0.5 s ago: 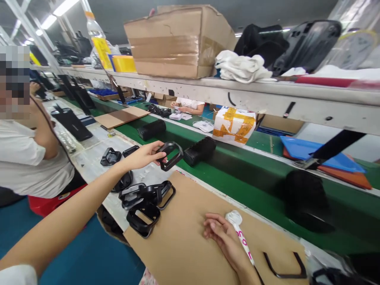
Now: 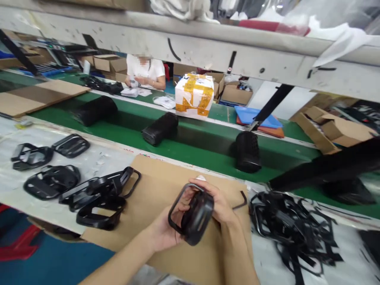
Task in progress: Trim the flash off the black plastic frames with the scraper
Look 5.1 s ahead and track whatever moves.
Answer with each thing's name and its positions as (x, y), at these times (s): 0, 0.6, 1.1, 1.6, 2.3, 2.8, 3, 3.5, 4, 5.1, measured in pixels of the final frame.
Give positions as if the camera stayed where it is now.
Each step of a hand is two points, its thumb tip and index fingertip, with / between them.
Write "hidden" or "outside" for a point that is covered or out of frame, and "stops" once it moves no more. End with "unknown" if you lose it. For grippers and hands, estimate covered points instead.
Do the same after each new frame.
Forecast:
black plastic frame with handle: (192, 213) (190, 176) (184, 172) (183, 171) (187, 175) (187, 178) (192, 183) (196, 184) (196, 186) (193, 190)
U-shaped black trim strip: (242, 203) (227, 204) (206, 171) (181, 181) hidden hidden hidden hidden hidden hidden
left hand: (190, 207)/(198, 209) (192, 168)/(194, 170) (183, 167)/(185, 171) (181, 163)/(182, 164) (185, 165)/(186, 167) (184, 163)/(185, 166) (190, 169)/(190, 169) (194, 173)/(193, 174) (193, 173)/(193, 178) (190, 169)/(185, 181)
right hand: (200, 198)/(188, 179) (219, 186)/(216, 183) (210, 178)/(211, 177) (186, 189)/(183, 189) (184, 191)/(183, 190) (191, 187)/(191, 181) (187, 192)/(205, 167) (189, 190)/(201, 170) (194, 191)/(202, 170) (195, 195)/(199, 172)

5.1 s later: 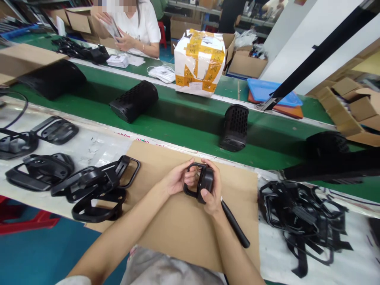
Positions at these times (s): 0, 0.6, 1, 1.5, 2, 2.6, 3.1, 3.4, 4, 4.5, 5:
black plastic frame with handle: (199, 182) (221, 177) (220, 176) (202, 178) (190, 167) (201, 173) (202, 174) (200, 174) (202, 174) (191, 180) (197, 176)
tape-wrapped hammer with black grip: (224, 207) (224, 207) (224, 207) (224, 207) (223, 202) (223, 215) (221, 220) (231, 214) (214, 215) (231, 210) (218, 208)
left hand: (195, 157)/(190, 171) (204, 170)/(206, 179) (202, 171)/(204, 180) (193, 157)/(198, 169) (182, 157)/(179, 165) (200, 166)/(196, 179) (201, 167)/(195, 179) (200, 167)/(195, 178) (200, 166)/(197, 176) (185, 159)/(175, 174) (185, 156)/(181, 175)
right hand: (203, 191)/(206, 162) (230, 184)/(230, 159) (229, 180)/(229, 157) (193, 188)/(207, 161) (214, 190)/(215, 186) (210, 193)/(208, 197) (213, 191)/(213, 203) (220, 191)/(220, 201) (212, 192)/(211, 203) (218, 198)/(223, 191) (204, 201)/(205, 197)

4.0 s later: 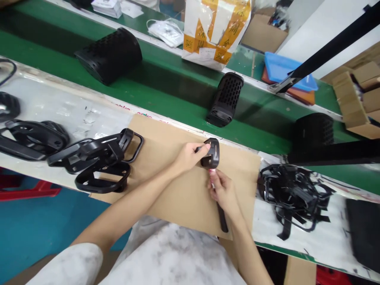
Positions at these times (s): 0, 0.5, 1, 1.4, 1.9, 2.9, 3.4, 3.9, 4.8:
black plastic frame with handle: (209, 154) (199, 158) (204, 155) (213, 157) (219, 156) (207, 152) (207, 151) (193, 158) (206, 156)
tape-wrapped hammer with black grip: (217, 192) (236, 189) (224, 187) (226, 190) (228, 194) (227, 189) (219, 190) (234, 195) (224, 191)
left hand: (208, 145)/(203, 156) (196, 136)/(182, 152) (192, 134)/(189, 153) (203, 136)/(197, 156) (218, 168)/(209, 162) (206, 142)/(197, 156) (206, 141)/(196, 155) (188, 133)/(176, 147) (205, 142)/(196, 154)
right hand: (218, 171)/(215, 181) (225, 176)/(228, 171) (210, 179)/(210, 176) (212, 176)/(218, 180) (223, 168)/(224, 175) (219, 166)/(214, 165) (213, 169)/(207, 171) (225, 175)/(223, 169) (217, 176)/(219, 163)

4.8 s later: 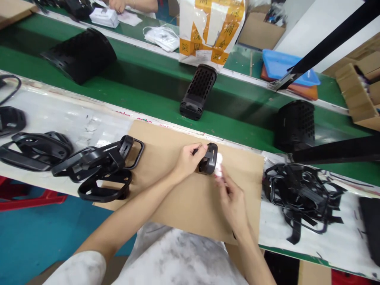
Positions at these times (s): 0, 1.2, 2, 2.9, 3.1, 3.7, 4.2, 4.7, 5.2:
black plastic frame with handle: (207, 159) (197, 160) (209, 164) (218, 170) (215, 165) (218, 162) (217, 168) (217, 168) (193, 148)
tape-wrapped hammer with black grip: (227, 194) (239, 191) (243, 191) (243, 191) (243, 191) (243, 191) (243, 191) (243, 191) (239, 187)
left hand: (206, 145)/(197, 157) (191, 139)/(183, 149) (199, 161)/(208, 147) (210, 160)/(211, 165) (209, 156)/(209, 164) (213, 152)/(207, 164) (210, 152)/(199, 166) (210, 152)/(200, 165) (186, 128)/(180, 143)
right hand: (220, 178)/(221, 165) (230, 181)/(230, 171) (215, 160)/(216, 151) (218, 156)/(216, 151) (217, 152)/(214, 150) (205, 167)/(203, 180) (203, 175)/(208, 193) (202, 177)/(208, 194) (226, 177)/(227, 175)

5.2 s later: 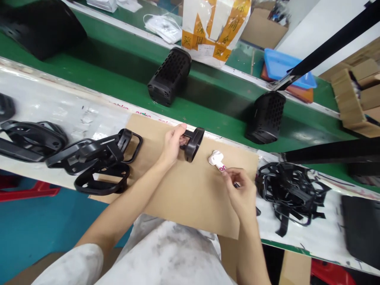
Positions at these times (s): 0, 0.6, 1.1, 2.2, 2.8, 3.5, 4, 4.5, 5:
black plastic frame with handle: (192, 144) (207, 157) (212, 160) (212, 159) (191, 155) (196, 153) (135, 124) (32, 88) (37, 87)
tape-wrapped hammer with black grip: (235, 183) (224, 194) (219, 198) (222, 197) (239, 185) (237, 189) stops
left hand: (187, 123)/(180, 138) (208, 145)/(197, 155) (212, 150)/(203, 159) (211, 148)/(202, 158) (182, 130)/(178, 148) (188, 131)/(182, 145) (46, 85)/(93, 96) (10, 69)/(17, 76) (47, 194)/(37, 178)
right hand: (223, 173)/(224, 172) (217, 179)/(213, 184) (222, 181)/(218, 191) (216, 181)/(214, 190) (230, 177)/(231, 171) (204, 158)/(199, 159) (198, 161)/(196, 160) unknown

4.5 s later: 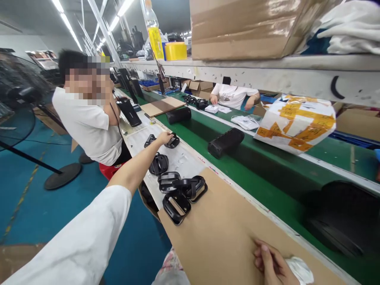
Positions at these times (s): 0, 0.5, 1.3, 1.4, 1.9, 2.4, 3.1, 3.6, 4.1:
black plastic frame with handle: (176, 207) (176, 207) (185, 220) (184, 224) (267, 280) (267, 223) (259, 214) (268, 225) (271, 231)
U-shaped black trim strip: hidden hidden hidden hidden hidden hidden (304, 226) (266, 225) (267, 232)
left hand: (173, 134)/(172, 136) (158, 195)/(157, 183) (177, 209)/(183, 200) (176, 211)/(183, 201) (254, 249)/(262, 227) (291, 228)/(271, 225) (269, 213)/(264, 209) (272, 212)/(264, 210) (275, 219)/(269, 215)

